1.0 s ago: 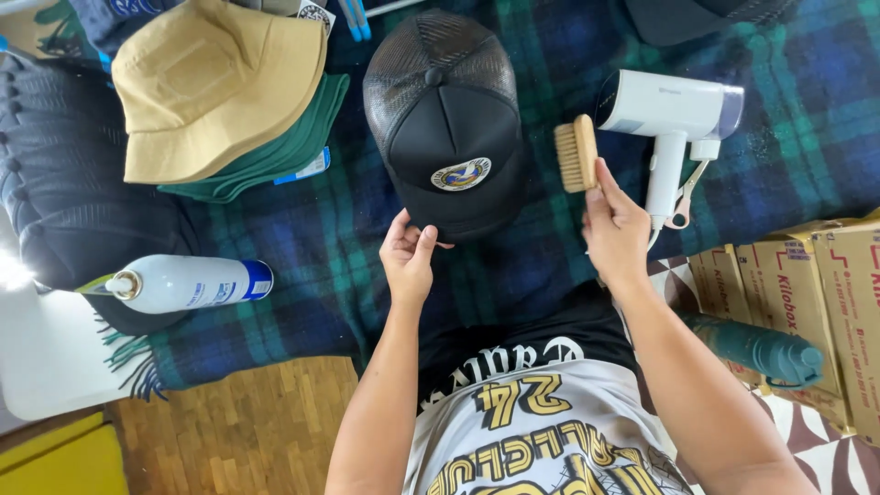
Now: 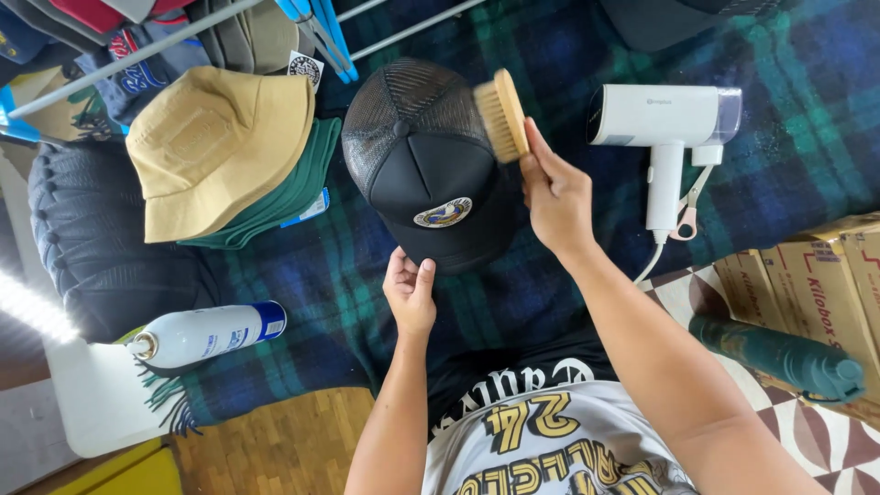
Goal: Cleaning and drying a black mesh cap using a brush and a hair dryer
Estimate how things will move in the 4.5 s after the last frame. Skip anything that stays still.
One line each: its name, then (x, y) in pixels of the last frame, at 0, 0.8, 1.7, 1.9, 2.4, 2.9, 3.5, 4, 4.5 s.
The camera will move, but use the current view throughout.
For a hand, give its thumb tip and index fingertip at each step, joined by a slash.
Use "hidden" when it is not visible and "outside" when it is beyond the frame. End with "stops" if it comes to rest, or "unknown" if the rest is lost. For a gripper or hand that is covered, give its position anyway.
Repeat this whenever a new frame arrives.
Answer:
wooden bristle brush: (505, 121) (541, 198) (518, 217) stops
white hair dryer: (667, 129) (667, 129) (661, 130) (680, 122) (631, 145) (623, 128) (574, 214) (557, 246) (541, 270)
left hand: (423, 262)/(417, 244) (445, 259)/(412, 236) (445, 265)/(403, 234) (442, 266)/(402, 234) (441, 264)/(399, 234) (439, 263)/(400, 235) (414, 263)/(405, 237) (403, 264)/(406, 237) (404, 263)/(406, 237)
right hand: (530, 156)/(529, 123) (552, 243)/(560, 214) (639, 187)/(662, 173) (652, 196)/(666, 165) (603, 183)/(604, 174) (594, 165)/(599, 160) (546, 257)/(551, 248) (540, 279)/(547, 309) (533, 314)/(543, 333)

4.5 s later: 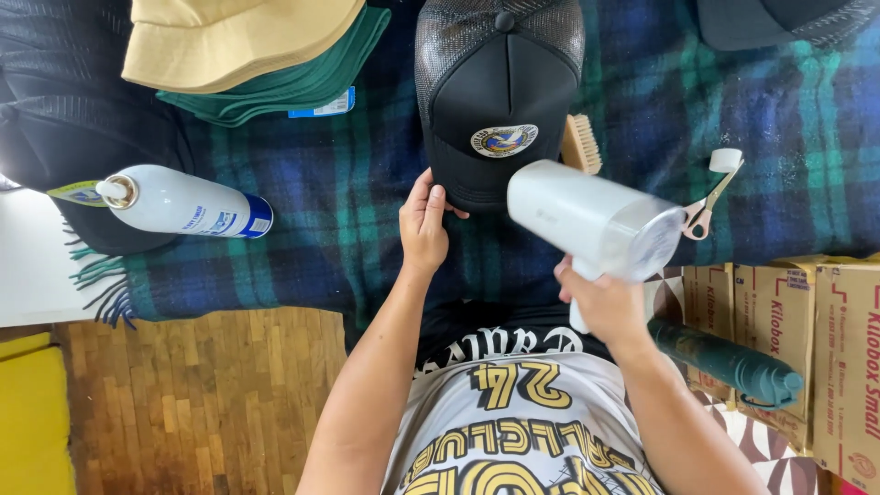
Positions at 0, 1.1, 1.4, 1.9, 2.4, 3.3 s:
white hair dryer: (594, 226) (476, 237) (395, 201) (439, 241) (430, 223) (477, 243)
left hand: (434, 190)/(443, 163) (384, 187)/(398, 151) (340, 185)/(337, 156) (346, 189)/(343, 168) (365, 183)/(342, 159) (374, 185)/(344, 156)
right hand: (559, 271)/(564, 293) (498, 295)/(510, 257) (410, 250)/(433, 216) (453, 291)/(480, 260) (443, 273)/(467, 235) (492, 296)/(508, 261)

